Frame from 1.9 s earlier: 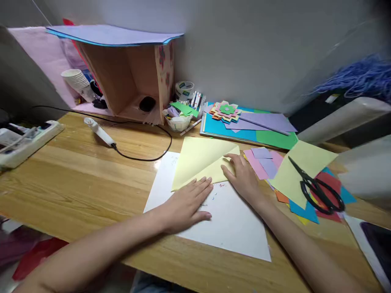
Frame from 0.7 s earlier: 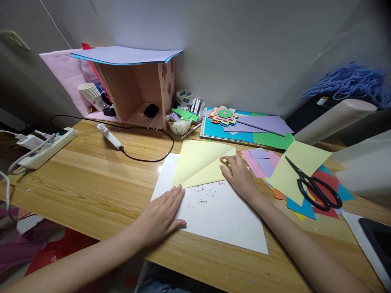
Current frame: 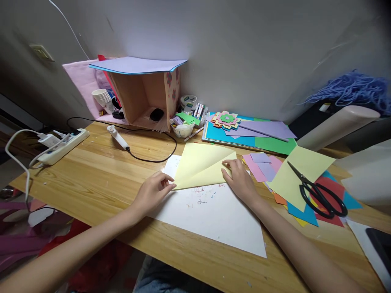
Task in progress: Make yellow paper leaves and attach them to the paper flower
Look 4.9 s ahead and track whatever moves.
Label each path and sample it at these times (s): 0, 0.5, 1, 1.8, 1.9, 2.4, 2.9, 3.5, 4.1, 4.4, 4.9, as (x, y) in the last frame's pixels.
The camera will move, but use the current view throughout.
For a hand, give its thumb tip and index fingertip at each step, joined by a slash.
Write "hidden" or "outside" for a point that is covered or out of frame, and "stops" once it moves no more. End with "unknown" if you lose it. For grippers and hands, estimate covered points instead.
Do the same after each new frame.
creased pale yellow paper square: (205, 164) (213, 166) (209, 172) (214, 165) stops
left hand: (175, 185)/(173, 184) (186, 179)/(188, 180) (195, 194)/(200, 193) (194, 172)/(191, 167) (191, 172)/(189, 167) (179, 170)/(180, 168) (172, 169)/(178, 168) stops
right hand: (225, 169)/(223, 165) (231, 180)/(231, 175) (218, 204)/(210, 203) (222, 187)/(212, 179) (221, 188)/(212, 179) (202, 188)/(192, 179) (177, 181)/(175, 176) (186, 180)/(185, 180) (208, 190)/(205, 191) (219, 196)/(213, 195) (238, 204)/(227, 201)

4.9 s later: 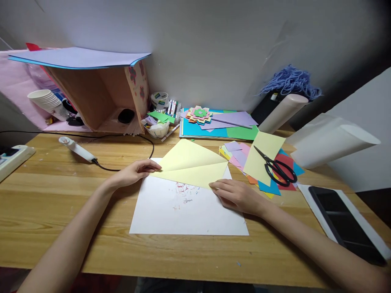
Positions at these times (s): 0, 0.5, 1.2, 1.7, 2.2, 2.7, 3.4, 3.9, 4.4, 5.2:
creased pale yellow paper square: (192, 164) (192, 164) (187, 163) (182, 164) stops
left hand: (154, 174)/(161, 170) (157, 167)/(164, 162) (189, 187)/(198, 190) (183, 188)/(185, 195) (183, 182)/(174, 191) (182, 180)/(175, 189) (182, 180)/(177, 187) (182, 180)/(177, 187) (182, 181)/(178, 188) (178, 189)/(207, 181)
right hand: (221, 196)/(211, 195) (225, 197)/(218, 197) (220, 195)/(214, 174) (217, 183)/(214, 178) (211, 163)/(217, 165) (210, 163)/(216, 165) (216, 160)/(220, 162) (219, 159)/(223, 161) stops

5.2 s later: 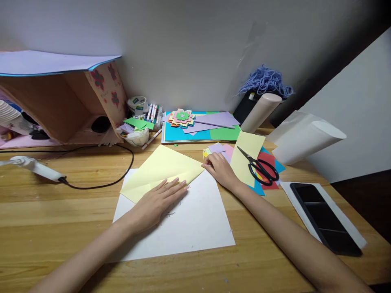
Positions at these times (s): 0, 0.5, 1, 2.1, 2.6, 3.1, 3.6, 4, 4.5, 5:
left hand: (159, 204)/(189, 191) (163, 206)/(189, 189) (168, 201)/(189, 188) (171, 201)/(187, 189) (169, 202)/(188, 190) (203, 180)/(205, 171) (203, 182)/(204, 174) (195, 185)/(195, 182) (175, 199)/(184, 186) (192, 195)/(195, 184)
right hand: (203, 164)/(207, 166) (205, 163)/(204, 164) (201, 192)/(189, 185) (203, 192)/(190, 184) (215, 173)/(204, 170) stops

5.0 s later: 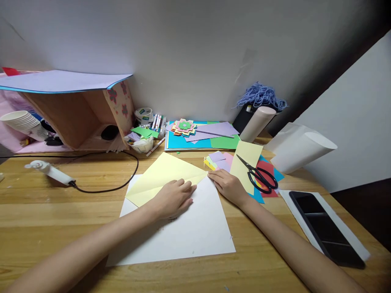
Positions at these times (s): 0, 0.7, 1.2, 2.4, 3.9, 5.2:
creased pale yellow paper square: (164, 175) (165, 176) (165, 178) (166, 183) (195, 205) (200, 161)
left hand: (193, 200)/(197, 190) (189, 205)/(190, 198) (182, 206)/(186, 200) (153, 238)/(163, 220) (175, 221)/(173, 226) (184, 150)/(193, 155)
right hand: (213, 179)/(207, 176) (214, 179)/(206, 177) (214, 179)/(207, 177) (214, 179)/(206, 178) (218, 178)/(216, 172) (214, 190)/(212, 192)

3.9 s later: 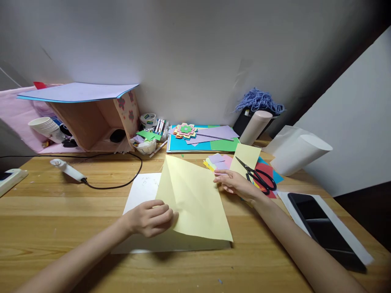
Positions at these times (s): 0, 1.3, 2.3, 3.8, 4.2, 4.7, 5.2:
creased pale yellow paper square: (192, 202) (196, 160) (188, 177) stops
left hand: (173, 214)/(171, 219) (179, 149)/(187, 153) (169, 205)/(179, 194) (167, 199)/(159, 204) (166, 201)/(159, 205) (161, 203)/(157, 202) (162, 209)/(180, 201)
right hand: (215, 177)/(214, 172) (209, 187)/(209, 190) (219, 197)/(224, 196) (204, 181)/(209, 185) stops

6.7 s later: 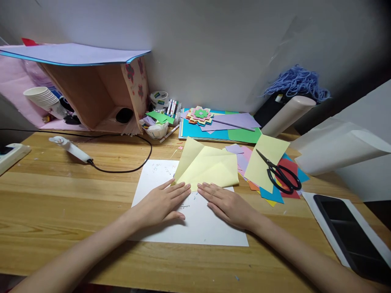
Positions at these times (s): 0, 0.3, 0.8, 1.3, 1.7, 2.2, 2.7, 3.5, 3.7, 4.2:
left hand: (186, 220)/(195, 193) (176, 213)/(188, 193) (159, 214)/(173, 197) (150, 212)/(162, 203) (153, 212)/(164, 199) (155, 212)/(166, 198) (158, 209)/(165, 199) (189, 193)/(179, 187) (204, 191)/(197, 171) (187, 183)/(196, 186)
right hand: (210, 205)/(196, 191) (227, 201)/(213, 188) (211, 202)/(199, 196) unknown

